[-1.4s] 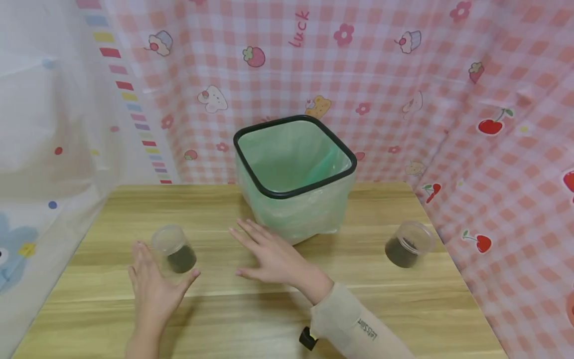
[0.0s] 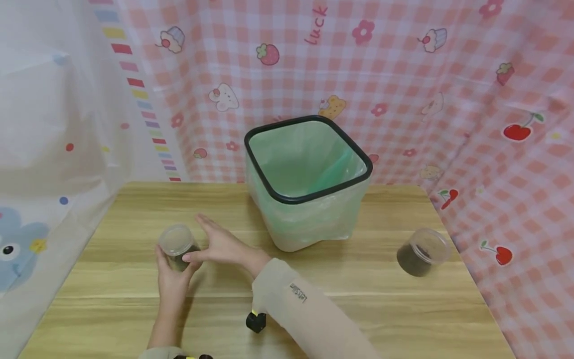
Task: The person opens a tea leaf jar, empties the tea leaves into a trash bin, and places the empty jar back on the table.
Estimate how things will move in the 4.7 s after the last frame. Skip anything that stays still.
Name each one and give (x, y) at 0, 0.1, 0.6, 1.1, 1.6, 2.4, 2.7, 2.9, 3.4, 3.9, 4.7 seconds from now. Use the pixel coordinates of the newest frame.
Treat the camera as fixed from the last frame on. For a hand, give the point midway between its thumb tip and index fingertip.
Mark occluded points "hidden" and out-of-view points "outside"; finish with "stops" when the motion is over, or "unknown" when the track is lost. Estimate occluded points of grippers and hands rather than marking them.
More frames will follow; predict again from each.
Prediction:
clear plastic tea jar: (181, 251) (180, 250) (185, 250) (195, 254) (212, 260) (234, 266) (240, 274) (242, 284) (237, 265) (244, 267) (251, 279)
round translucent jar lid: (176, 239) (176, 239) (181, 239) (194, 243) (213, 247) (237, 256) (242, 264) (247, 273) (240, 254) (253, 258) (262, 271)
left hand: (182, 248) (183, 247) (191, 243) (200, 247) (219, 254) (246, 263) (253, 270) (257, 283) (247, 258) (247, 262) (257, 274)
right hand: (194, 232) (192, 234) (188, 234) (195, 236) (206, 240) (224, 256) (229, 264) (233, 274) (244, 246) (249, 254) (261, 263)

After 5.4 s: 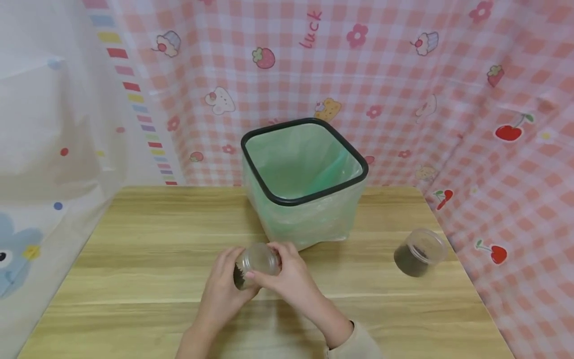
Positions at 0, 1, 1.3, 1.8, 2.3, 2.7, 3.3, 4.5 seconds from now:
clear plastic tea jar: (251, 269) (252, 266) (256, 267) (257, 274) (257, 274) (259, 273) (261, 282) (260, 282)
round translucent jar lid: (261, 260) (260, 257) (264, 259) (268, 267) (268, 268) (269, 266) (273, 275) (273, 275)
left hand: (253, 263) (255, 260) (258, 261) (264, 266) (265, 269) (264, 268) (268, 278) (266, 275)
right hand: (258, 255) (263, 250) (260, 250) (259, 261) (265, 258) (263, 256) (267, 269) (266, 268)

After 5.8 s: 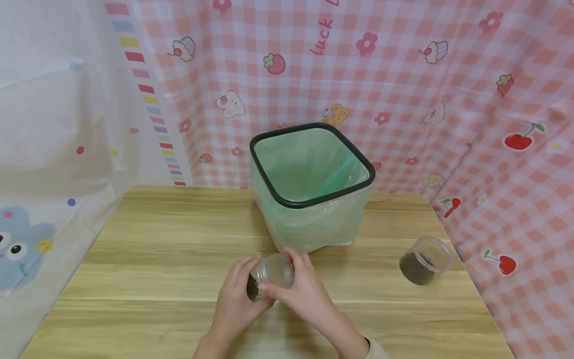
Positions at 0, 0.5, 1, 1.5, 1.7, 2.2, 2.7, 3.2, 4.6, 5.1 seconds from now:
clear plastic tea jar: (265, 279) (265, 282) (258, 286) (250, 283) (248, 282) (247, 282) (247, 280) (249, 279) (246, 260) (237, 233)
round translucent jar lid: (275, 272) (275, 274) (294, 272) (301, 283) (300, 294) (301, 305) stops
left hand: (267, 271) (271, 274) (266, 280) (256, 278) (253, 278) (252, 277) (254, 276) (255, 274) (251, 255) (242, 230)
right hand: (272, 261) (274, 266) (289, 267) (296, 279) (296, 289) (297, 299) (297, 301) (296, 299) (364, 165) (359, 174)

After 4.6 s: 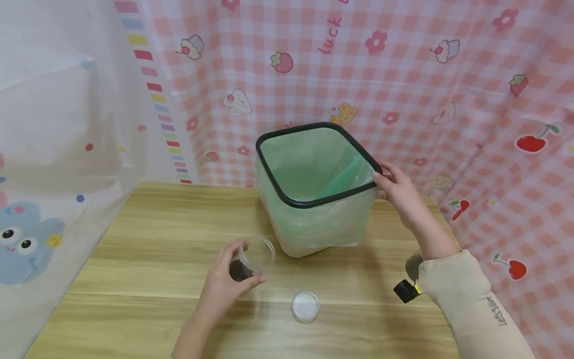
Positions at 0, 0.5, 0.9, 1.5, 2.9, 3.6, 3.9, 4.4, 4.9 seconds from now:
clear plastic tea jar: (251, 259) (243, 232) (240, 201) (253, 154) (273, 140) (283, 142) (279, 146) (281, 141) (280, 137)
left hand: (257, 255) (248, 229) (246, 200) (257, 158) (276, 141) (284, 147) (280, 148) (277, 146) (276, 141)

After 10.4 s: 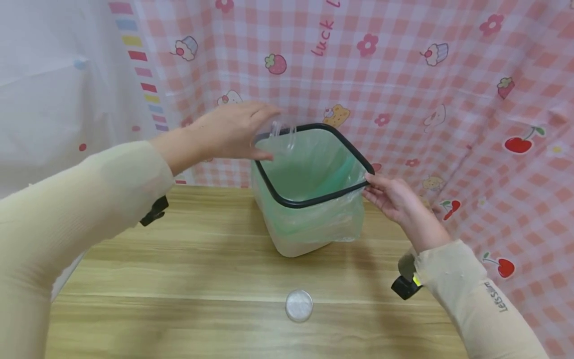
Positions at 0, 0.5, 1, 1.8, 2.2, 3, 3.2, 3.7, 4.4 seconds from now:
clear plastic tea jar: (276, 138) (245, 141) (227, 170) (214, 211) (222, 232) (238, 257) (239, 259) stops
left hand: (277, 138) (250, 145) (232, 171) (219, 209) (225, 228) (241, 249) (242, 251) (245, 252) (234, 253)
right hand: (361, 176) (362, 176) (364, 178) (356, 209) (352, 216) (347, 226) (346, 228) (344, 240) (345, 249)

